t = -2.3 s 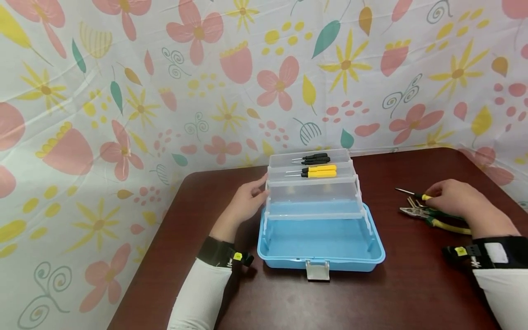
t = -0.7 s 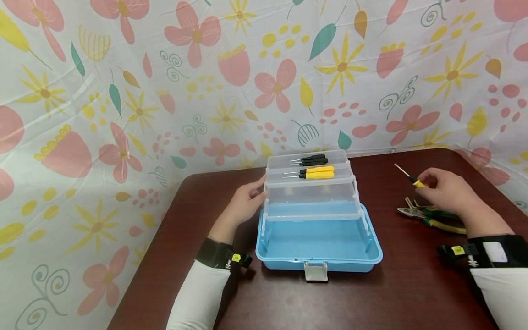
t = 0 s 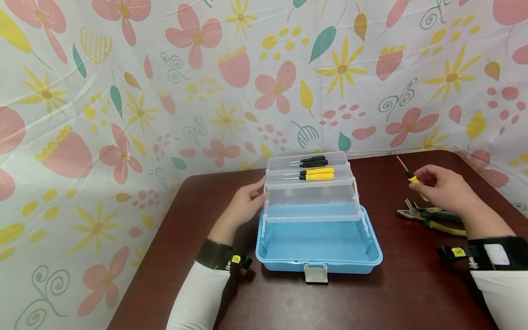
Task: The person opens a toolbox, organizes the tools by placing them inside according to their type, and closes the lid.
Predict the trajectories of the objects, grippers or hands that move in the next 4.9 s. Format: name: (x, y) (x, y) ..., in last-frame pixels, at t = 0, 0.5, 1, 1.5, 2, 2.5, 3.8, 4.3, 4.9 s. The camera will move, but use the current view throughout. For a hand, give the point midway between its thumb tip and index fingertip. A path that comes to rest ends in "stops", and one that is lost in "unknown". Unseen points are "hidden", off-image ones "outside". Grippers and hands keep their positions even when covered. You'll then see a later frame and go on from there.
yellow and black screwdriver: (412, 178) (411, 177) (408, 170) (395, 167) (384, 168) (360, 174) (308, 173) (308, 174) (309, 178)
right hand: (420, 182) (417, 179) (414, 173) (403, 171) (392, 174) (371, 183) (321, 176) stops

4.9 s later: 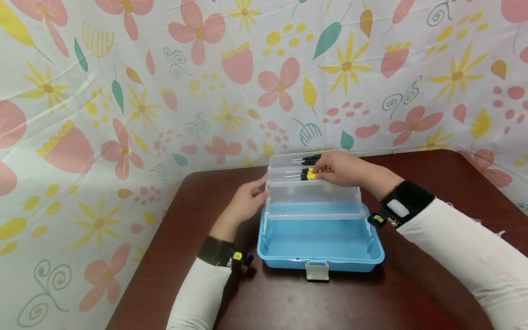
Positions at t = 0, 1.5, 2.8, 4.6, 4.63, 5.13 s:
right hand: (323, 177) (348, 180) (436, 205) (444, 207) (442, 207) (432, 207)

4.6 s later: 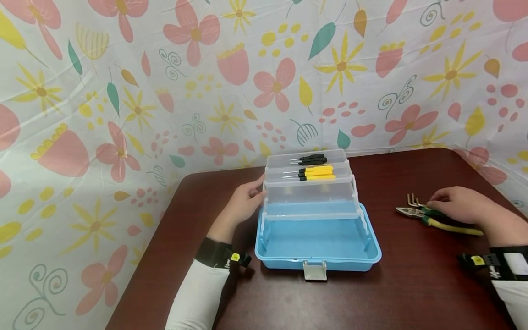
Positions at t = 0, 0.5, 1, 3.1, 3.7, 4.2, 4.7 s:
large metal hex key: (425, 205) (425, 204) (425, 200) (426, 200) (430, 192) (409, 173) (353, 168)
right hand: (438, 205) (429, 205) (435, 204) (433, 198) (430, 187) (409, 167) (359, 166)

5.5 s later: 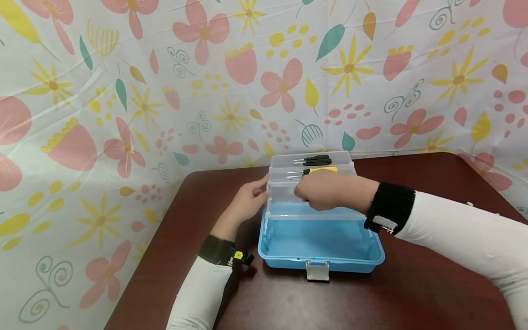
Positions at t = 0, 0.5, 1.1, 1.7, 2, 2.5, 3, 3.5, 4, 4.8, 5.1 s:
right hand: (313, 203) (312, 205) (310, 203) (311, 202) (313, 203) (329, 194) (369, 180) (408, 189) (429, 205) (432, 212) (430, 211)

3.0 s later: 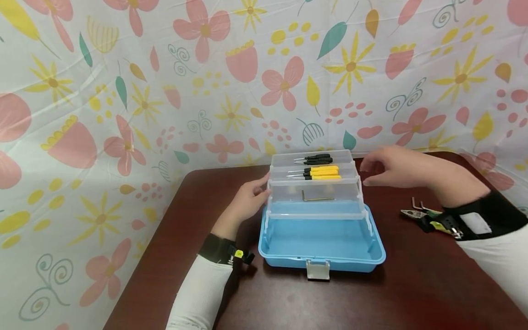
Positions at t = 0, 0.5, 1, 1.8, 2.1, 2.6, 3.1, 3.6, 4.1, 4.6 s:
small metal hex key: (428, 209) (428, 209) (428, 209) (425, 208) (425, 207) (424, 207) (424, 206) (424, 202) (425, 195) (420, 188)
right hand: (370, 180) (410, 189) (431, 205) (433, 212) (432, 211) (431, 210) (430, 208) (429, 203) (430, 199) (423, 190)

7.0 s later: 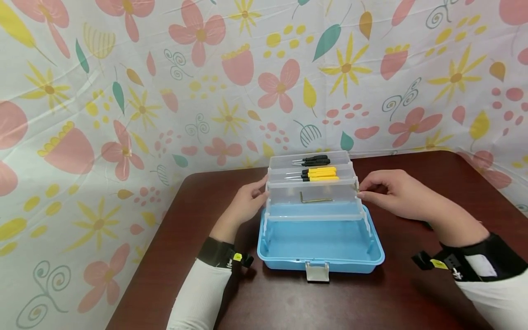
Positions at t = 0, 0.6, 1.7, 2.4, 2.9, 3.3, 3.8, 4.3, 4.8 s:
small metal hex key: (361, 192) (317, 199) hidden hidden hidden hidden hidden (301, 200) (307, 200)
right hand: (367, 197) (327, 207) (300, 205) (303, 203) (306, 202) (307, 201) (305, 202) (308, 200) (343, 190)

